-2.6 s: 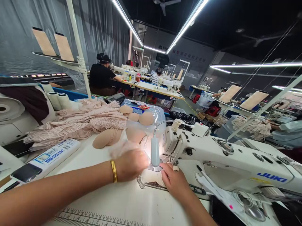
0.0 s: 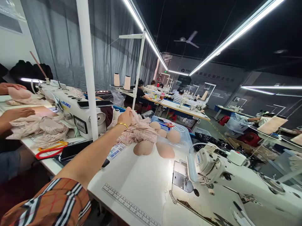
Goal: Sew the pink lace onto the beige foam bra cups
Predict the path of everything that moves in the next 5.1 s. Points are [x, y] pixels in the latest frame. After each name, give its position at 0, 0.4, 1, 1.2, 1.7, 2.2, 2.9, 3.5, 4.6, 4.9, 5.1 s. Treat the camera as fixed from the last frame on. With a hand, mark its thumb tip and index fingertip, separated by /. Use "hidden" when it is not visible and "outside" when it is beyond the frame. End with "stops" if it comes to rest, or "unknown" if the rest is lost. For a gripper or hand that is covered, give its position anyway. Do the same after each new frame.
black thread snips: hidden [226, 215] [178, 202] [172, 200] outside outside stops
pink lace piece: hidden [152, 148] [169, 186] [170, 184] [177, 191] [176, 214] [157, 204] [157, 203] [171, 218] [163, 212] [170, 177]
pink lace piece: hidden hidden [149, 205] [147, 205] [138, 182] [132, 165] stops
beige foam bra cup: hidden hidden hidden hidden hidden hidden hidden [167, 148] [162, 205] [167, 204] [172, 176]

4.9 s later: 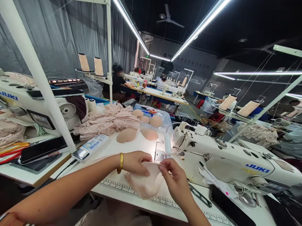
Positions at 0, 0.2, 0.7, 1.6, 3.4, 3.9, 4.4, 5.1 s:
pink lace piece: [144, 183] [149, 156] [148, 150] [145, 151] [148, 145] [147, 143] [156, 150] [150, 182]
beige foam bra cup: [147, 177] [150, 155] [150, 151] [149, 151] [152, 146] [151, 144] [157, 150] [150, 187]
left hand: [149, 175]/[150, 168] [142, 151]/[142, 151] [152, 164]/[155, 167] [159, 162]/[156, 166] [163, 162]/[161, 159] [162, 156]/[160, 156] [151, 152]/[158, 153] [152, 171]/[152, 166]
right hand: [161, 165]/[160, 169] [164, 164]/[161, 162] [165, 166]/[157, 167] [171, 168]/[163, 165] [172, 164]/[166, 163] [179, 173]/[174, 169] [177, 174]/[174, 166] [151, 204]/[150, 193]

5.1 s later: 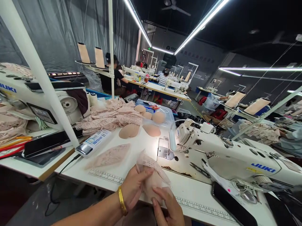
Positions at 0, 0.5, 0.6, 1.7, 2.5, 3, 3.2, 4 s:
pink lace piece: [153, 178] [156, 186] [157, 184] [161, 179] [166, 178] [173, 178] [173, 178] [168, 166]
beige foam bra cup: [154, 183] [157, 186] [159, 185] [162, 179] [167, 169] [170, 169] [170, 170] [165, 160]
left hand: [156, 168]/[156, 163] [157, 171]/[160, 170] [154, 161]/[157, 166] [164, 165]/[164, 165] [157, 171]/[158, 173] [165, 175]/[165, 176] [164, 175]/[163, 176] [161, 161]/[160, 163]
right hand: [155, 199]/[153, 189] [167, 184]/[170, 168] [164, 187]/[171, 170] [167, 184]/[175, 170] [175, 160]/[166, 159] [176, 160]/[169, 158] [177, 161]/[169, 157] [179, 162]/[170, 159]

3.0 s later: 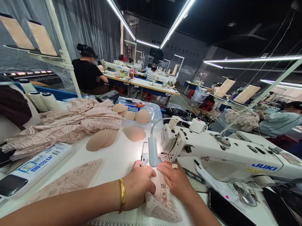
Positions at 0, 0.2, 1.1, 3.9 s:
pink lace piece: [160, 200] [160, 200] [153, 183] [154, 168]
beige foam bra cup: [156, 187] [156, 187] [150, 176] [153, 169]
left hand: [150, 198]/[150, 200] [149, 197]/[148, 199] [144, 178]/[142, 181] [151, 183]/[144, 174]
right hand: [164, 171]/[155, 170] [166, 172]/[155, 170] [168, 174]/[156, 173] [162, 194]/[156, 180]

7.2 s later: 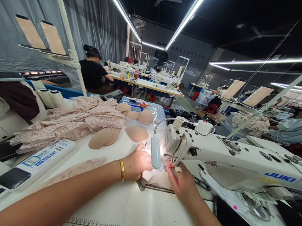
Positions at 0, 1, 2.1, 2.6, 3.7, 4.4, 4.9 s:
pink lace piece: [158, 174] [157, 174] [146, 148] [144, 144] stops
pink lace piece: [80, 169] [80, 169] [80, 169] [80, 169] [112, 216] [119, 211] [121, 207]
beige foam bra cup: [155, 170] [152, 168] [149, 147] stops
beige foam bra cup: hidden hidden hidden hidden hidden [106, 138] [126, 187]
right hand: [170, 168]/[168, 169] [168, 172]/[165, 168] [164, 172]/[158, 169] [164, 175]/[160, 170] [132, 198]/[137, 205] [137, 181]/[138, 189] [147, 176]/[139, 181]

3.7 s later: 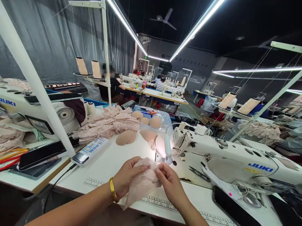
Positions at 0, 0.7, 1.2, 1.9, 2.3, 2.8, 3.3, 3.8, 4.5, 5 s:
pink lace piece: [143, 180] [144, 183] [145, 180] [154, 159] [143, 151] [145, 168] [146, 168] [151, 161] [151, 160] [145, 155]
beige foam bra cup: hidden [129, 136] [149, 166] [153, 158] [147, 153] [151, 163] [151, 163] [155, 158] [156, 157] [155, 161]
left hand: [150, 166]/[144, 167] [123, 139]/[126, 136] [142, 159]/[141, 159] [147, 159]/[147, 161] [152, 165]/[152, 168] [158, 165]/[156, 167] [159, 166]/[158, 167] [162, 164]/[161, 163] [164, 159]/[164, 159] [156, 165]/[162, 166]
right hand: [156, 167]/[157, 176] [156, 163]/[156, 170] [162, 159]/[156, 165] [166, 163]/[159, 163] [166, 165]/[159, 165] [169, 169]/[161, 168] [170, 169]/[163, 167] [172, 164]/[167, 165] [173, 163]/[169, 165] [164, 161]/[163, 156]

